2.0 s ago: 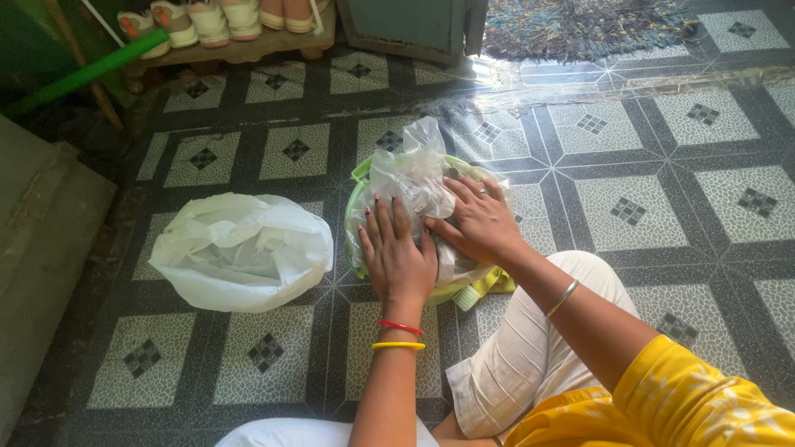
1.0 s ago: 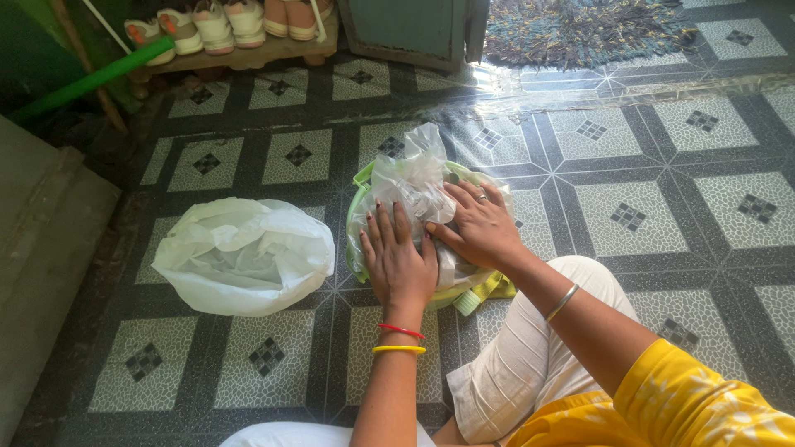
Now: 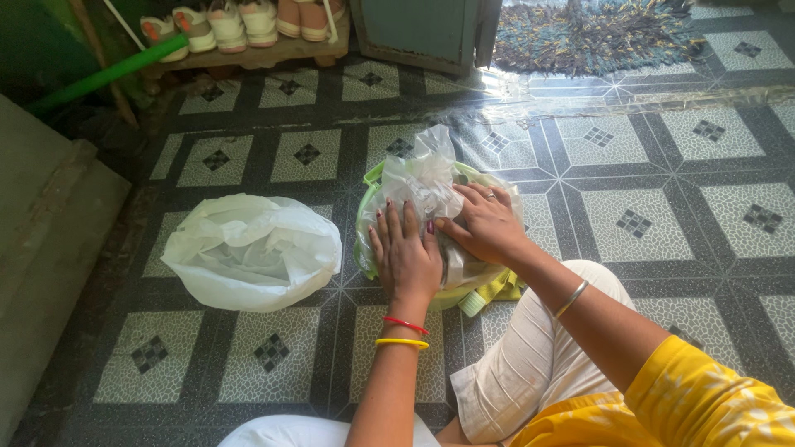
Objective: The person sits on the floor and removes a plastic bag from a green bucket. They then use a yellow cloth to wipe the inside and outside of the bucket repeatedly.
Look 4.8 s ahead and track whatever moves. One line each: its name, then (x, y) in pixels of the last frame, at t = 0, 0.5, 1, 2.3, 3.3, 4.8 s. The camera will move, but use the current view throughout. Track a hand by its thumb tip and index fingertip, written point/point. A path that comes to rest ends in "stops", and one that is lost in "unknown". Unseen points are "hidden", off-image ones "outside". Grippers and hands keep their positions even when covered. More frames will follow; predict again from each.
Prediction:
clear plastic bag of food scraps: (437, 209) (435, 211) (441, 217) (447, 200) (445, 206) (468, 219)
green plastic bucket: (434, 241) (434, 241) (434, 241) (434, 241) (434, 241) (459, 279)
left hand: (429, 226)/(404, 198) (423, 207)/(419, 199) (428, 208)/(396, 176) (429, 223)/(433, 214) (452, 281)/(367, 212) (369, 213)/(382, 199)
right hand: (438, 224)/(448, 192) (443, 254)/(444, 175) (436, 208)/(452, 203) (429, 249)/(454, 205) (449, 200)/(447, 198) (477, 184)/(471, 180)

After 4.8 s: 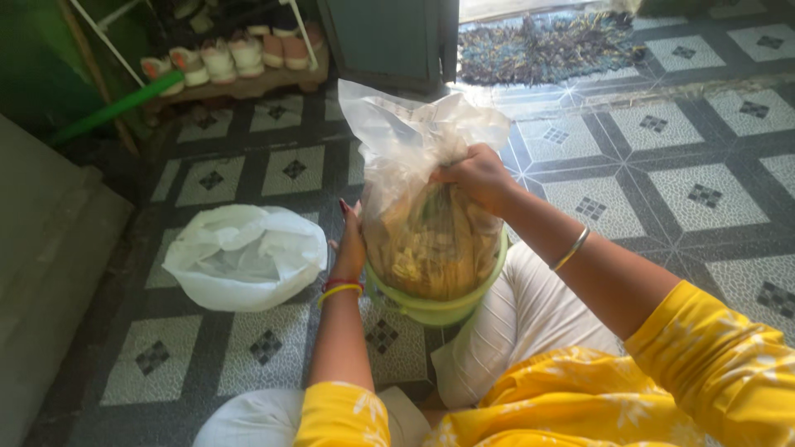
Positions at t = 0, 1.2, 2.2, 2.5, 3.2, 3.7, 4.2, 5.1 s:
clear plastic bag of food scraps: (431, 205) (472, 86) (407, 112) (411, 116) (400, 116) (409, 129) stops
green plastic bucket: (435, 267) (401, 263) (396, 277) (396, 277) (396, 277) (391, 266) (404, 261) (371, 261)
yellow cloth: (478, 263) (478, 263) (478, 263) (478, 263) (478, 263) (475, 243) (472, 219) (453, 273)
left hand: (346, 207)/(361, 198) (344, 231)/(333, 225) (396, 148)/(372, 107) (384, 150)/(369, 134) (371, 159)/(353, 135) (337, 187)/(322, 184) (345, 243)/(336, 240) (333, 250)/(327, 217)
right hand: (435, 173)/(431, 170) (462, 71)/(461, 74) (410, 146)/(404, 135) (435, 122)/(437, 133) (462, 139)/(467, 146) (459, 254)/(464, 237) (472, 200)/(467, 215) (425, 250)/(431, 241)

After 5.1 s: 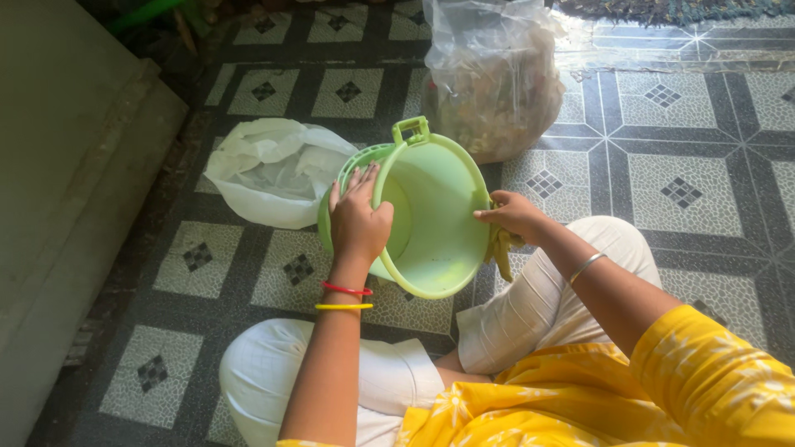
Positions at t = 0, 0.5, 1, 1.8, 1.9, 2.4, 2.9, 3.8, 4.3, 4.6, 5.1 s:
green plastic bucket: (416, 216) (412, 210) (413, 214) (409, 185) (414, 196) (404, 187) (458, 206) (449, 199) (466, 215) (466, 220) (440, 197)
yellow cloth: (502, 242) (500, 181) (425, 207) (427, 196) (417, 203) (476, 210) (439, 243) (505, 135) (440, 262) (471, 224) (535, 104)
left hand: (380, 202)/(377, 164) (383, 186)/(378, 158) (405, 163)/(395, 150) (497, 212)/(490, 165) (497, 217)/(493, 173) (410, 171)/(395, 137) (375, 194)/(368, 178) (381, 180)/(382, 136) (396, 194)/(400, 150) (396, 198)/(403, 153) (372, 192)/(373, 149)
right hand: (475, 212)/(482, 202) (501, 175)/(501, 154) (421, 143)/(402, 164) (505, 179)/(472, 175) (505, 188)/(475, 185) (445, 130)/(433, 149) (384, 196)/(403, 205) (518, 175)/(516, 180) (437, 263)/(411, 250) (472, 249)/(459, 244) (528, 121)/(522, 118)

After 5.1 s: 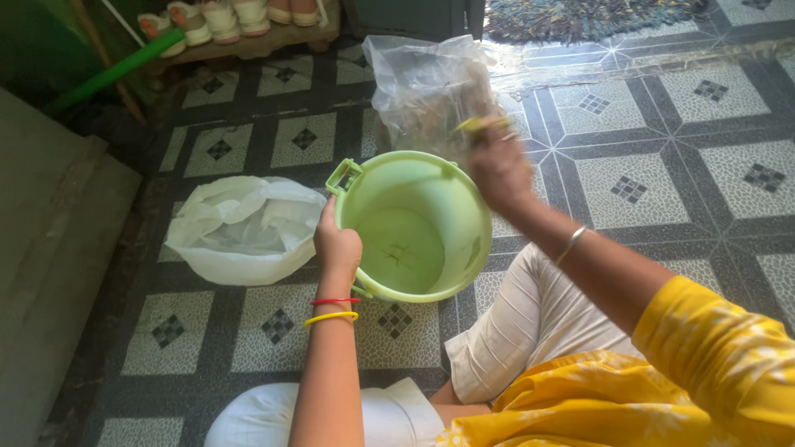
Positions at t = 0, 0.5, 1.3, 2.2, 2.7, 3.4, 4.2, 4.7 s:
green plastic bucket: (411, 226) (432, 239) (414, 238) (418, 235) (423, 238) (427, 237) (431, 245) (427, 238)
yellow cloth: (484, 129) (433, 224) (515, 167) (467, 282) (455, 183) (465, 138) (435, 162) (458, 184)
left hand: (345, 230)/(340, 188) (363, 250)/(352, 208) (357, 216)/(362, 173) (375, 202)/(379, 163) (386, 205)/(389, 166) (383, 215)/(383, 168) (406, 206)/(412, 174) (382, 209)/(388, 175)
right hand: (481, 144)/(476, 142) (430, 228)/(430, 216) (492, 232)/(498, 235) (471, 288)/(470, 290) (446, 216)/(428, 220) (485, 143)/(459, 142) (443, 159)/(414, 149) (460, 200)/(444, 141)

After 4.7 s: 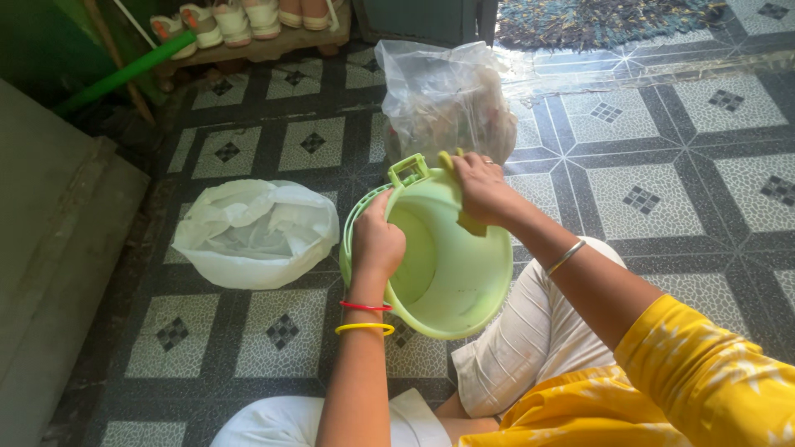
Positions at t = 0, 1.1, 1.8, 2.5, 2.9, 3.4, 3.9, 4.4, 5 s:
green plastic bucket: (432, 252) (424, 257) (429, 266) (419, 270) (415, 270) (425, 277) (423, 272) stops
yellow cloth: (463, 196) (455, 219) (469, 231) (450, 130) (431, 185) (413, 186) (455, 184) (452, 239) (458, 244)
left hand: (386, 222)/(393, 187) (362, 235)/(371, 197) (367, 255)/(358, 207) (371, 215)/(373, 197) (373, 216)/(372, 199) (386, 216)/(391, 202) (380, 217)/(383, 204) (374, 219)/(377, 203) (370, 215)/(372, 200)
right hand: (466, 213)/(449, 153) (456, 213)/(465, 182) (466, 216)/(468, 190) (456, 140)/(456, 102) (437, 191)/(436, 167) (427, 203)/(404, 177) (469, 198)/(464, 164) (460, 201)/(442, 201) (478, 230)/(466, 215)

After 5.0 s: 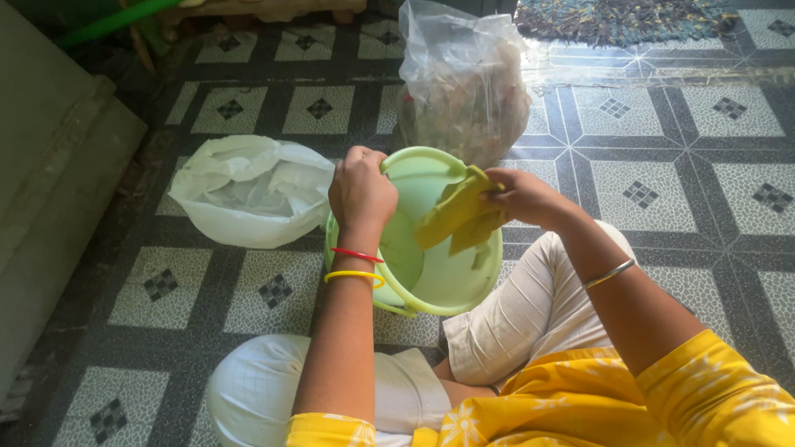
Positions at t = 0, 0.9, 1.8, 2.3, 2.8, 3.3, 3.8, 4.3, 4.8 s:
clear plastic bag of food scraps: (463, 87) (463, 87) (463, 87) (463, 87) (463, 87) (463, 87) (412, 71) (393, 81) (403, 73)
yellow cloth: (462, 212) (473, 190) (403, 165) (476, 199) (469, 180) (520, 167) (463, 157) (455, 158) (491, 138)
left hand: (381, 173)/(384, 159) (375, 174)/(378, 163) (388, 181)/(391, 167) (373, 182)/(382, 165) (394, 177)/(407, 163) (395, 172)/(410, 160) (387, 165)/(397, 150) (379, 165)/(380, 148) (396, 166)/(401, 150)
right hand: (483, 199)/(473, 186) (493, 181)/(482, 165) (411, 175)/(396, 154) (483, 199)/(477, 186) (480, 187)/(474, 162) (522, 163)/(539, 125) (461, 146)/(455, 121) (448, 157)/(442, 129) (486, 134)/(478, 116)

